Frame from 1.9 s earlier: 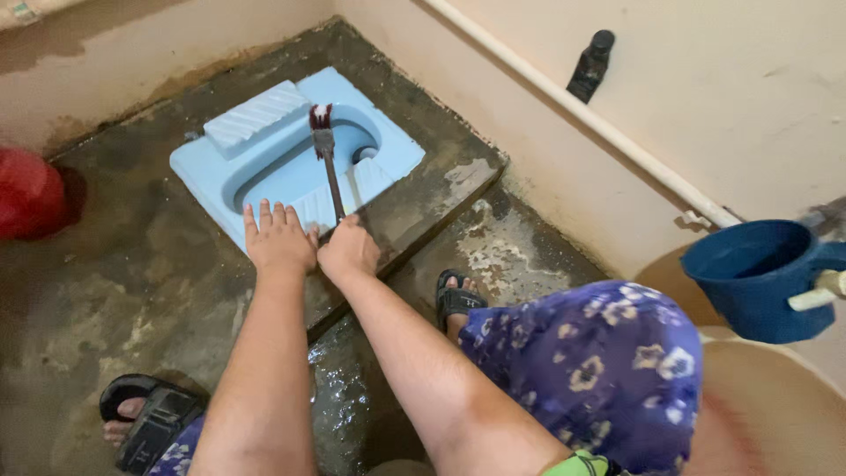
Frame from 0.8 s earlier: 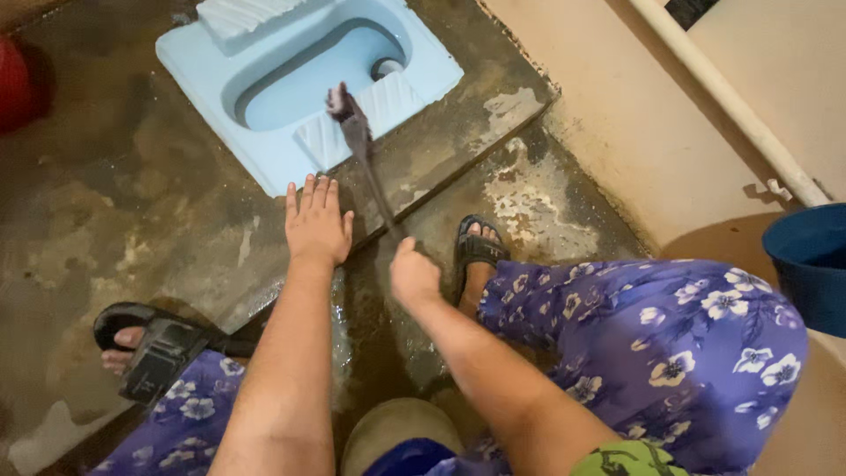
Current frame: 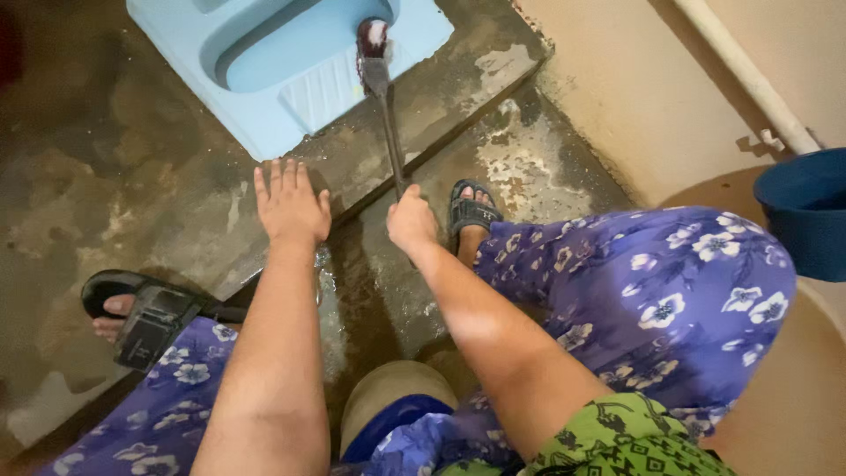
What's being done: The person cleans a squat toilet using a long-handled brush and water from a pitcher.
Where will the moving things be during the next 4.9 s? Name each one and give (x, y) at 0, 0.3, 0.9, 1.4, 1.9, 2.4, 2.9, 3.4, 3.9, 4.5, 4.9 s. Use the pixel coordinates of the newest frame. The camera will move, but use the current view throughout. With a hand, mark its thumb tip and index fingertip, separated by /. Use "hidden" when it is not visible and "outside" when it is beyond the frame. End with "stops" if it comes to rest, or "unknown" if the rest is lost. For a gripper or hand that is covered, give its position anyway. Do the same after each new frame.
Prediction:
long-handled toilet brush: (394, 145) (388, 144) (355, 94) (348, 97) (336, 97) (311, 69) (320, 79) (321, 75) (322, 64) (320, 112) (319, 93)
left hand: (322, 192)/(297, 160) (319, 195)/(292, 164) (317, 152)/(285, 109) (325, 143)/(305, 112) (311, 135)/(322, 159) (317, 118)/(329, 133) (328, 128)/(314, 135) (330, 127)/(317, 130) (331, 119)/(309, 112) (320, 150)/(306, 163) (320, 123)/(307, 139)
right hand: (395, 205)/(413, 197) (384, 201)/(403, 191) (345, 139)/(369, 130) (338, 147)/(361, 147) (321, 130)/(335, 142) (324, 106)/(327, 99) (345, 43)/(320, 17) (328, 70)/(314, 53) (324, 69)/(321, 55) (347, 103)/(326, 84) (355, 98)/(330, 69)

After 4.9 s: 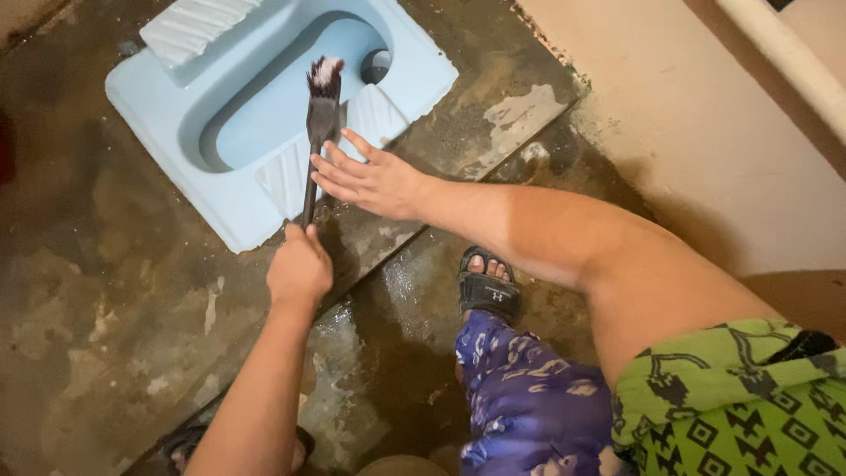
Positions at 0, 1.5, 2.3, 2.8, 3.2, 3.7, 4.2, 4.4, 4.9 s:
long-handled toilet brush: (312, 188) (310, 179) (325, 200) (325, 212) (265, 247) (324, 197) (300, 201) (317, 176) (281, 215)
left hand: (312, 228)/(302, 242) (316, 224)/(308, 238) (314, 256)/(307, 272) (310, 265)/(298, 268) (250, 294)/(236, 306) (309, 248)/(297, 261) (288, 252)/(276, 271) (305, 223)/(293, 243) (267, 262)/(252, 282)
right hand: (353, 194)/(316, 172) (382, 139)/(336, 109) (392, 130)/(343, 102) (404, 126)/(359, 96) (421, 114)/(367, 83) (420, 111)/(371, 76) stops

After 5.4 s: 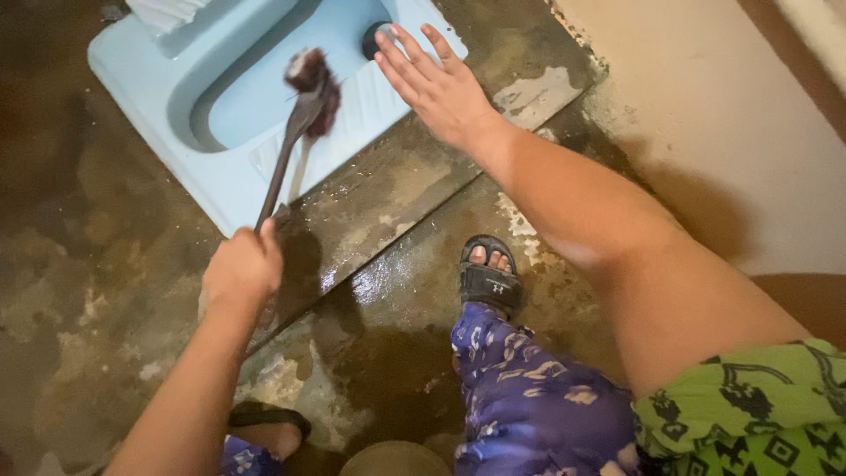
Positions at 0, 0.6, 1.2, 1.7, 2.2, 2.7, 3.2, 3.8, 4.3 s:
long-handled toilet brush: (278, 178) (311, 156) (386, 110) (387, 93) (422, 113) (416, 125) (434, 156) (426, 174) (410, 169)
left hand: (268, 222)/(254, 246) (321, 188)/(314, 206) (314, 126)/(282, 133) (228, 95)/(174, 55) (254, 133)/(206, 106) (252, 139)/(208, 110) (246, 136)/(203, 108) stops
right hand: (426, 86)/(380, 49) (388, 88)/(390, 64) (373, 107)/(389, 117) (373, 95)/(411, 116) (413, 113)/(445, 137) (412, 133)/(445, 153) (423, 156)/(457, 164) (417, 186)/(454, 183) (396, 178)/(433, 187)

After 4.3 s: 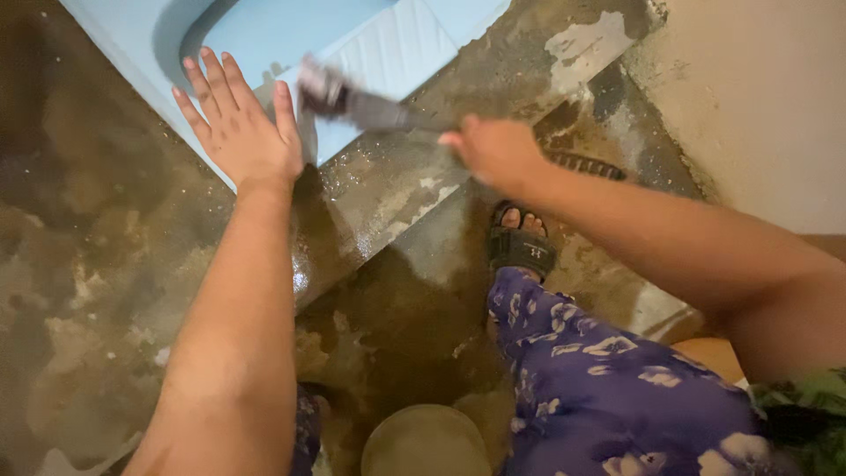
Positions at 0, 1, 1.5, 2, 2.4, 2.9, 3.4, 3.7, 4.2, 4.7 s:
long-handled toilet brush: (456, 132) (453, 88) (450, 62) (401, 85) (452, 118) (449, 128) (433, 132) (430, 145) (431, 145) (475, 124)
left hand: (279, 85)/(222, 56) (281, 74)/(224, 45) (282, 57)/(225, 24) (293, 73)/(235, 25) (292, 123)/(238, 83) (288, 127)/(233, 81) (283, 137)/(224, 93) (295, 139)/(241, 96) (309, 147)/(257, 109) (314, 148)/(266, 106)
right hand: (443, 142)/(477, 152) (442, 97)/(472, 104) (440, 68)/(472, 79) (386, 89)/(390, 93) (459, 133)/(463, 129) (447, 133)/(457, 146) (433, 145)/(447, 162) (429, 153)/(446, 167) (429, 154)/(444, 169) (472, 131)/(487, 151)

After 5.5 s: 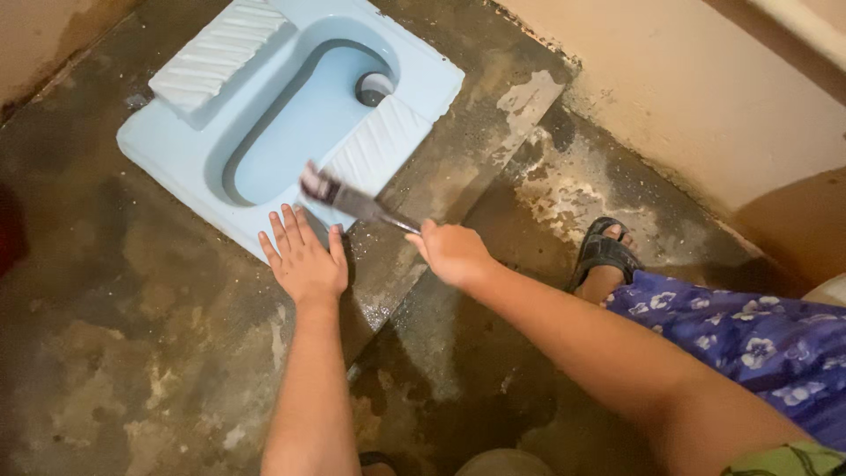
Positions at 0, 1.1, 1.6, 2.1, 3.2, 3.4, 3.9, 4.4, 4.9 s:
long-handled toilet brush: (416, 229) (469, 193) (461, 191) (448, 174) (426, 195) (397, 235) (375, 234) (182, 298) (103, 347)
left hand: (333, 228)/(294, 209) (342, 233)/(299, 205) (346, 233)/(298, 205) (344, 238)/(296, 208) (340, 241)/(294, 208) (338, 241)/(294, 208) (336, 240)/(290, 201) (3, 229)/outside outside
right hand: (412, 237)/(433, 242) (472, 200)/(496, 211) (461, 187)/(487, 200) (443, 179)/(468, 196) (433, 198)/(455, 212) (400, 238)/(427, 248) (382, 230)/(404, 248) (238, 285)/(246, 268) (199, 322)/(195, 303)

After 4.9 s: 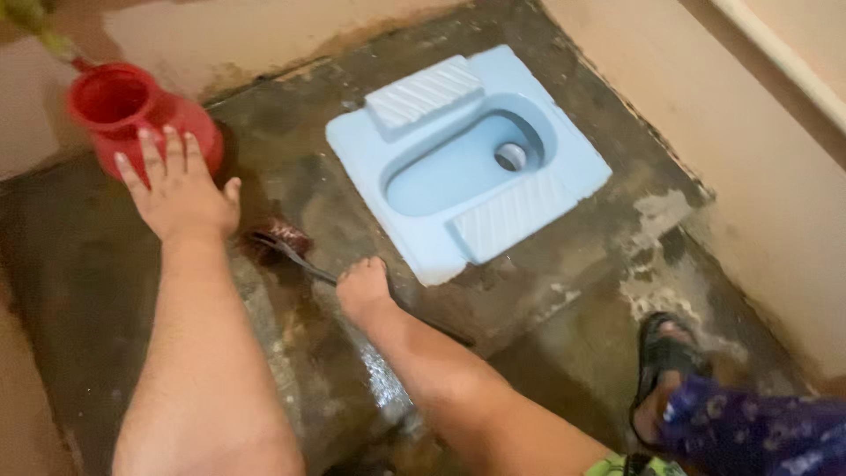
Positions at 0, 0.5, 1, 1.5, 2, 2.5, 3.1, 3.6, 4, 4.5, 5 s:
red plastic pitcher: (148, 126) (169, 119) (189, 135) stops
left hand: (232, 182)/(182, 131) (187, 175)/(134, 128) (158, 138)/(100, 87) (157, 135)/(96, 86) (152, 139)/(91, 95) (157, 139)/(97, 94) (237, 142)/(186, 99) (410, 154)/(389, 112) (488, 193)/(478, 154) (477, 220)/(476, 181) (390, 194)/(391, 132)
right hand: (351, 298)/(352, 281) (203, 116)/(206, 98) (12, 2)/outside outside outside (159, 24)/(145, 30) (236, 67)/(218, 64) (417, 95)/(402, 97) (524, 159)/(512, 163) (548, 194)/(536, 209) (480, 136)/(479, 145)

